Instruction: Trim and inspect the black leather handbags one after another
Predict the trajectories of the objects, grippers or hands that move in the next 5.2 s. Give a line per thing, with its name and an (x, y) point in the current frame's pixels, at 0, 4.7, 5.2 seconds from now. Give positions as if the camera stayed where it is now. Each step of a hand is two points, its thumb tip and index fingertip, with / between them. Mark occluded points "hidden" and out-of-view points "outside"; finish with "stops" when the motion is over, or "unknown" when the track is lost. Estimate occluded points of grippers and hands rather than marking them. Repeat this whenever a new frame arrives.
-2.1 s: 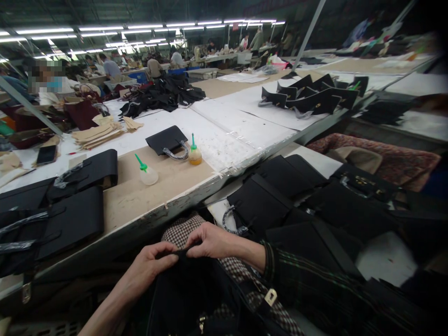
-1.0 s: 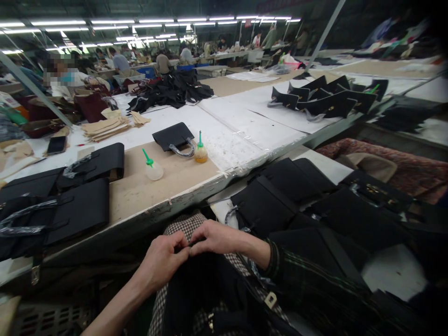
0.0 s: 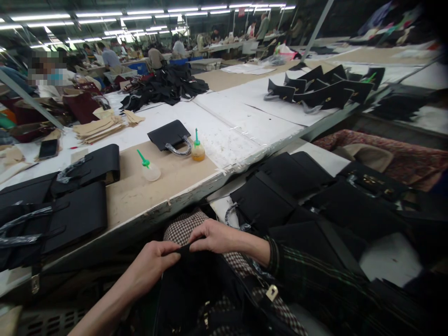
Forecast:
black leather handbag: (201, 292) hidden (211, 258)
left hand: (184, 256)/(188, 259) (157, 268)/(155, 249) (187, 275)/(180, 257)

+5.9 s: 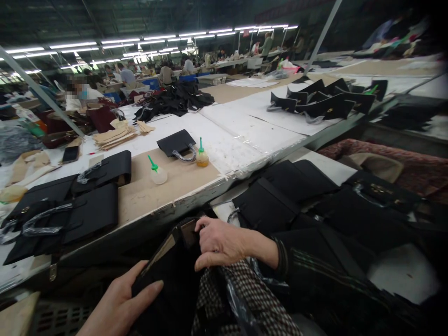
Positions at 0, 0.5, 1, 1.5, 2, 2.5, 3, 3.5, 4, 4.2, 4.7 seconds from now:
black leather handbag: (181, 278) (183, 278) (173, 284) (179, 287) (173, 291) (171, 294) (166, 303) stops
right hand: (201, 266)/(211, 261) (188, 261)/(182, 242) (178, 249)/(180, 246) (177, 244)/(175, 237) (174, 239)/(174, 240) (181, 221)/(165, 211) (168, 254)/(171, 253) stops

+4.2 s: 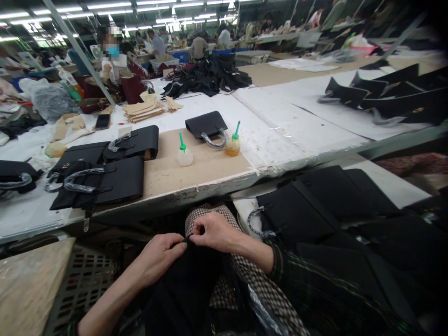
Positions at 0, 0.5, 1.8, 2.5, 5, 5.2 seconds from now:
black leather handbag: (186, 289) (188, 288) (206, 269) (207, 267) outside (192, 327)
left hand: (185, 244)/(183, 258) (157, 275)/(165, 272) (198, 243)/(204, 230) (208, 234)/(212, 232) (136, 316)/(145, 309) (161, 312)/(167, 299)
right hand: (194, 237)/(197, 239) (194, 238)/(196, 239) (214, 229)/(216, 230) (214, 229)/(217, 230) unknown

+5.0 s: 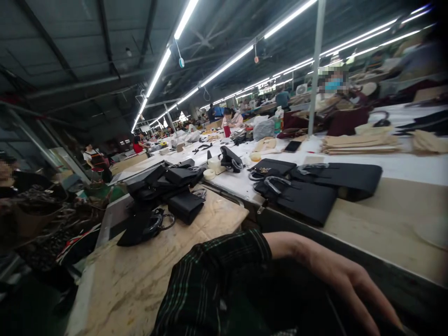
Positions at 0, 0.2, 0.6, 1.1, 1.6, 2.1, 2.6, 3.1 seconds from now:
black leather handbag: (301, 303) outside outside outside outside outside outside outside
left hand: (375, 325)/(398, 335) outside outside outside outside outside outside outside

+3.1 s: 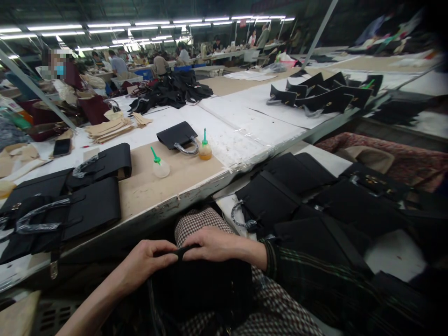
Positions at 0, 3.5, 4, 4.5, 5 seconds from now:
black leather handbag: (200, 287) (219, 245) (215, 245) (206, 250) (201, 267)
left hand: (178, 257)/(181, 259) (202, 209)/(206, 211) (195, 210)/(200, 207) (191, 272)/(194, 265) (173, 261)/(178, 248)

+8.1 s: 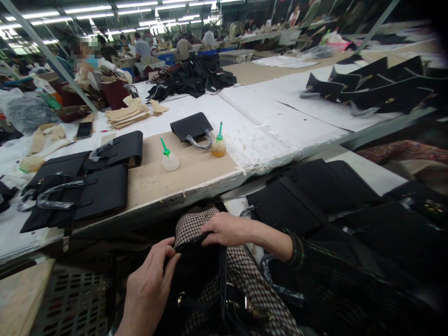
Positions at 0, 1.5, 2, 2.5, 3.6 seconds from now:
left hand: (175, 256)/(176, 257) (178, 262)/(182, 260) (177, 261)/(175, 262) (175, 260)/(173, 261) (175, 267)/(170, 281)
right hand: (204, 244)/(204, 245) (203, 244)/(204, 245) (204, 245)/(201, 244) (201, 244)/(203, 247) (184, 260)/(178, 258)

